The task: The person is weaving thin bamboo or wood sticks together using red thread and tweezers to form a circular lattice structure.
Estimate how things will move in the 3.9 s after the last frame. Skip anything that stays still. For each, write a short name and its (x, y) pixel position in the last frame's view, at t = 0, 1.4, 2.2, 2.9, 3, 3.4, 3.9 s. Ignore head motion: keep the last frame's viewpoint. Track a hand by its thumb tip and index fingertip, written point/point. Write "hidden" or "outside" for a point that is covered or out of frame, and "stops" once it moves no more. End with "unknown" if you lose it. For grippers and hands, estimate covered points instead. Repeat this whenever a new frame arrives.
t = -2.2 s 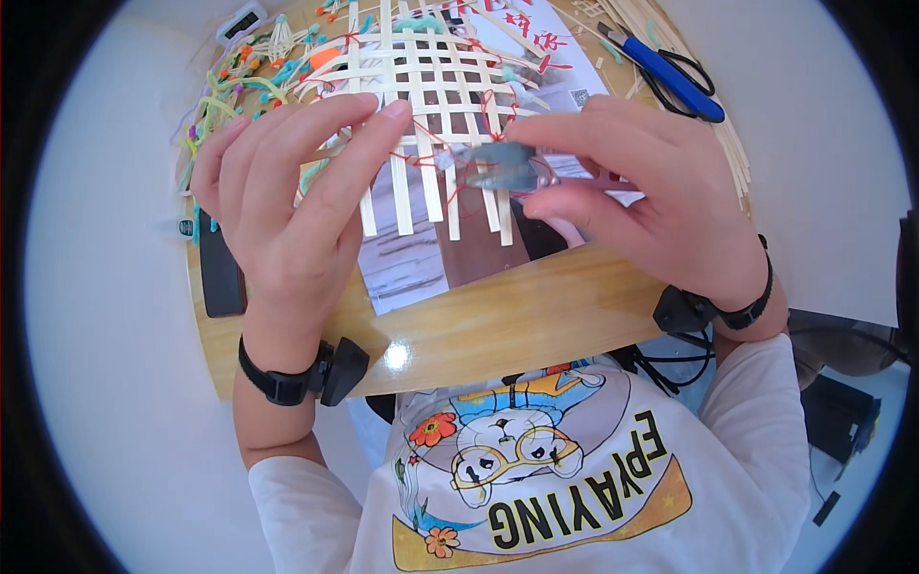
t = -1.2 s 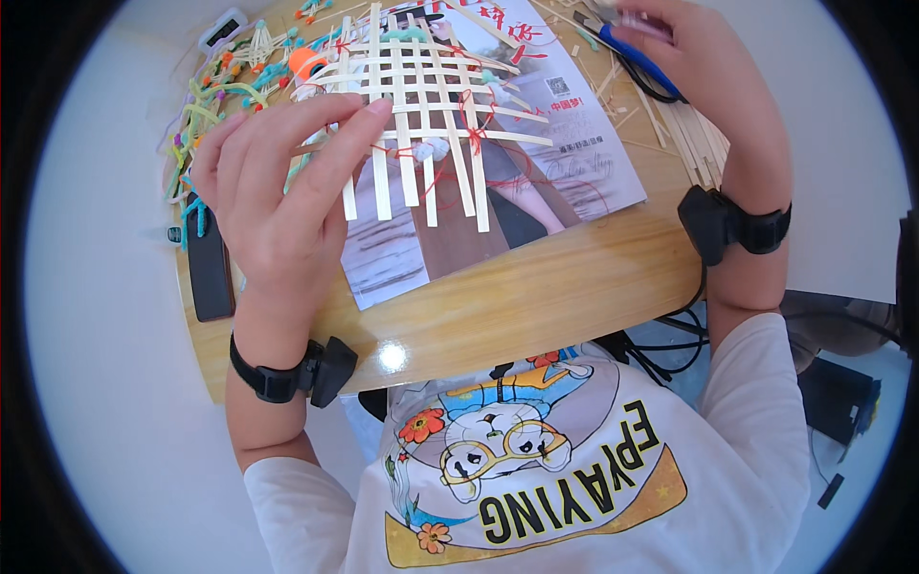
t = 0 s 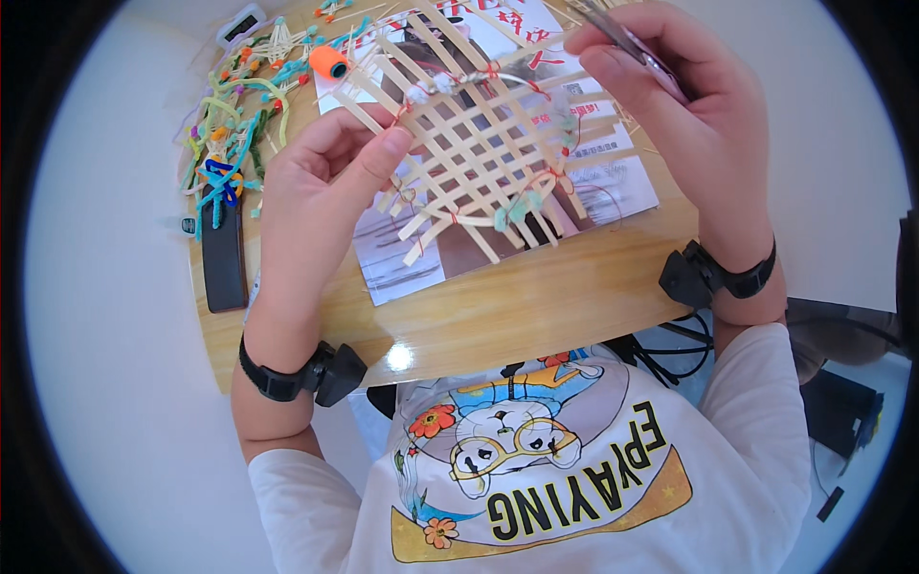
round woven bamboo lattice: (477, 146) (472, 159) (473, 152) (451, 125) (444, 106) (451, 101) (429, 88)
pink thread snips: (625, 43) (574, 108) (585, 87) (634, 33) (656, 24) (590, 23) hidden
left hand: (400, 134)/(397, 126) (410, 170)/(397, 156) (410, 162)/(397, 143) (377, 122)/(368, 111) (357, 102)/(357, 96) (349, 100)/(369, 94) (356, 105)/(376, 108)
right hand: (590, 81)/(596, 50) (570, 130)/(546, 85) (568, 110)/(553, 63) (632, 46)/(649, 34) (626, 26)/(635, 15) (554, 37)/(543, 32) outside

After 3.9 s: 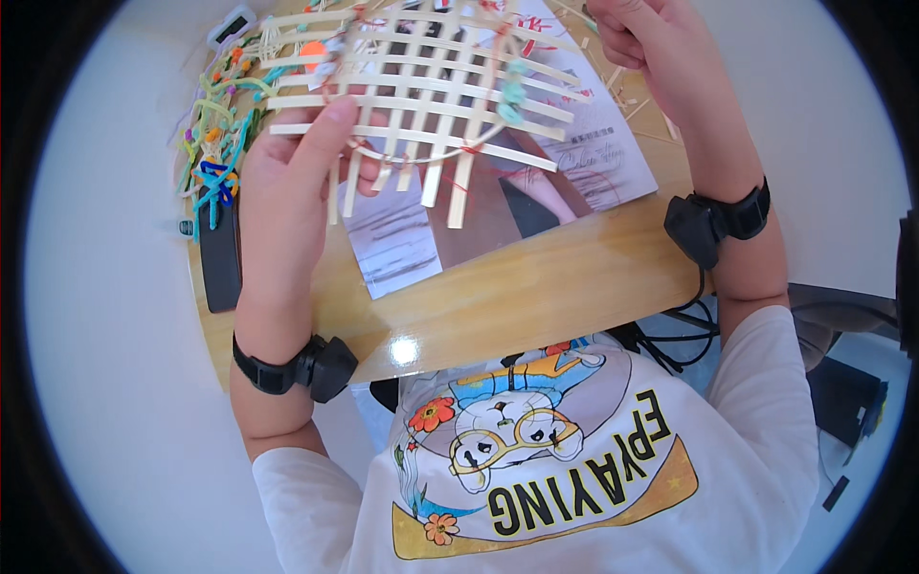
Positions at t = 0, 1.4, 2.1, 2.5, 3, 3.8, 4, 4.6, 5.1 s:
pink thread snips: hidden (558, 41) (556, 39) (571, 27) (570, 28) (577, 23) outside (565, 19) (553, 24)
left hand: (343, 104)/(365, 106) (328, 113)/(353, 109) (332, 112)/(355, 111) (339, 119)/(358, 112) (338, 126)/(356, 110) (334, 122)/(354, 105) (335, 120)/(354, 106) (338, 122)/(355, 110) (346, 130)/(360, 111)
right hand: outside (545, 70)/(543, 16) (543, 69)/(544, 21) (560, 48)/(556, 9) (565, 43)/(550, 14) (569, 40)/(553, 13) (587, 11)/outside (574, 27)/(552, 27) (566, 35)/(545, 34)

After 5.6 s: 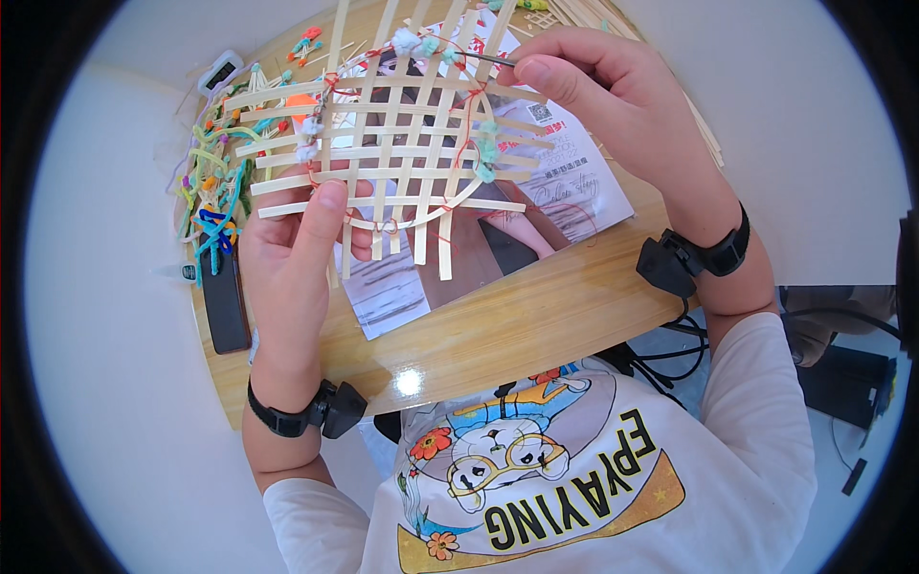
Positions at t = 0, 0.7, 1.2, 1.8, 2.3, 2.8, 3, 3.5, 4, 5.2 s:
round woven bamboo lattice: (408, 140) (424, 149) (395, 129) (427, 131) (369, 120) (382, 125) (386, 131) stops
pink thread snips: (513, 63) (546, 57) (619, 7) (596, 59) (557, 141) (546, 153) (539, 165) (540, 158) (537, 148) (564, 61)
right hand: (521, 75)/(509, 73) (524, 72)/(525, 42) (577, 2)/(571, 6) outside (561, 166)/(530, 115) (546, 177)/(515, 131) (528, 192)/(500, 144) (534, 178)/(511, 146) (528, 169)/(507, 142) (543, 94)/(527, 64)

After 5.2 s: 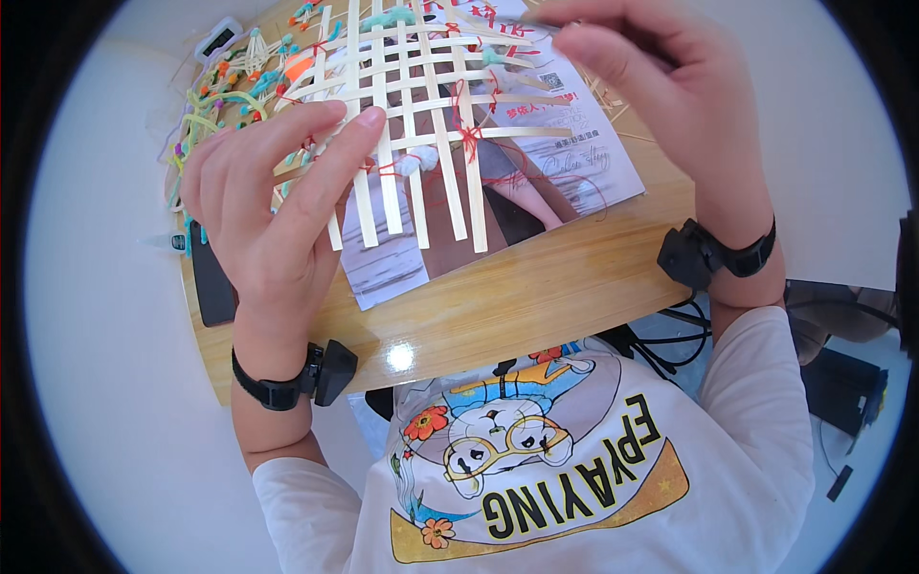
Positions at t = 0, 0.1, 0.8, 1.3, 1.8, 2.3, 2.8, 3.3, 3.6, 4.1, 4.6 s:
round woven bamboo lattice: (398, 85) (405, 80) (424, 108) (380, 70) (386, 90) (391, 79) (386, 88) (389, 70) stops
pink thread snips: (589, 23) (576, 38) (518, 110) (597, 7) outside (585, 2) (624, 27) (552, 52) (524, 71) stops
left hand: (354, 165)/(374, 119) (357, 163)/(380, 118) (356, 178)/(410, 150) (318, 133)/(332, 93) (347, 139)/(330, 110) (317, 111)/(319, 85) (285, 108)/(310, 94) (289, 106)/(305, 87) (299, 120)/(285, 93) (309, 134)/(283, 94) (318, 148)/(283, 107)
right hand: (565, 53)/(548, 24) (576, 21)/(565, 3) (522, 128)/(495, 98) (564, 13)/(565, 20) (561, 1)/(545, 3) (586, 23)/(547, 14) (581, 34)/(561, 30) (550, 73)/(526, 59) (538, 78)/(515, 77) (539, 76)/(502, 78) (543, 59)/(490, 86)

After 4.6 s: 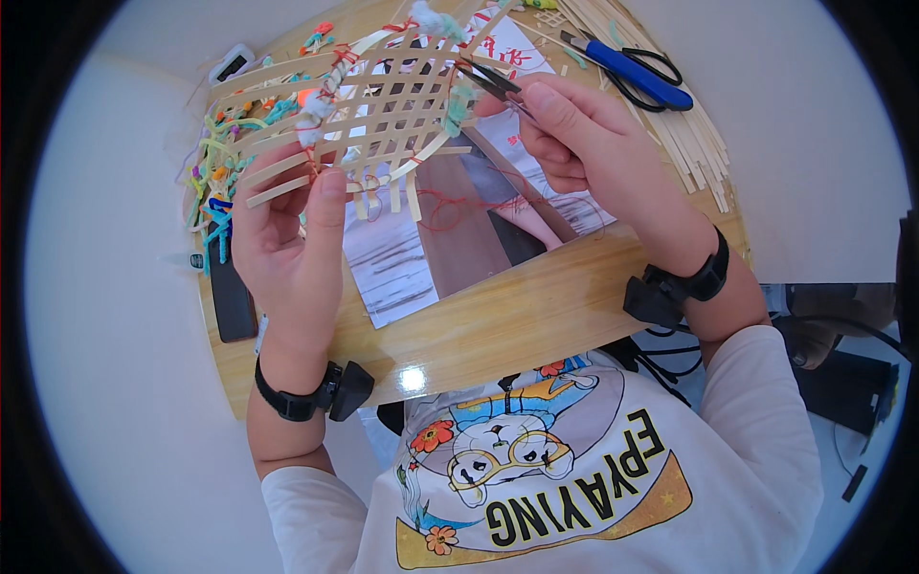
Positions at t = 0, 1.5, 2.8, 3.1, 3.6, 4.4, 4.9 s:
round woven bamboo lattice: (388, 106) (393, 113) (384, 99) (388, 108) (415, 120) (445, 160) (415, 129)
pink thread snips: (517, 102) (515, 114) (526, 107) (588, 54) (543, 72) (538, 73) (503, 98)
left hand: (332, 180)/(299, 143) (337, 180)/(304, 143) (318, 154)/(298, 126) (310, 143)/(312, 126) (346, 149)/(348, 125) (380, 166)/(386, 145) (357, 152)/(350, 130)
right hand: (529, 92)/(484, 119) (528, 87)/(478, 134) (505, 128)/(498, 131) (548, 66)/(547, 58) (518, 94)/(514, 85) (520, 87)/(514, 85) (517, 102)/(502, 96)

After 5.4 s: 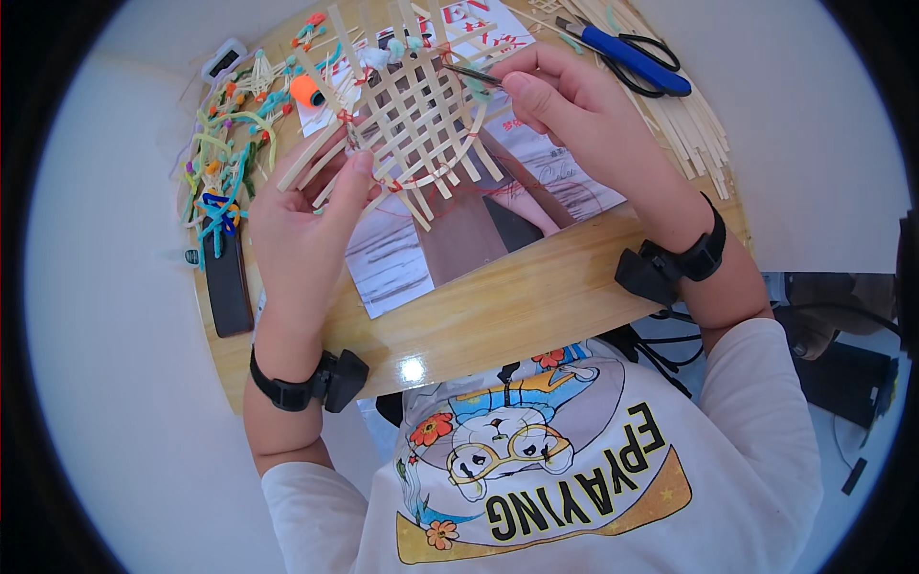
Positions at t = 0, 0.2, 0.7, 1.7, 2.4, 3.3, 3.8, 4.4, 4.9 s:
round woven bamboo lattice: (409, 118) (411, 118) (414, 123) (396, 107) (408, 118) (415, 118) (418, 121) (381, 91) (364, 88)
pink thread snips: (498, 82) (499, 83) (498, 84) (509, 51) (520, 86) (500, 78) (499, 80) (548, 36) (571, 33)
left hand: (363, 160)/(346, 127) (368, 164)/(351, 129) (374, 171)/(355, 137) (332, 139)/(324, 118) (360, 166)/(340, 126) (366, 175)/(342, 135) (365, 177)/(341, 134) (296, 149)/(288, 126) (280, 147)/(272, 123)
right hand: (510, 83)/(492, 81) (510, 82)/(492, 82) (509, 88)/(499, 92) (526, 64)/(506, 52) (503, 107)/(511, 66) (509, 88)/(500, 89) (511, 88)/(501, 94) (562, 44)/(528, 29) (566, 47)/(537, 25)

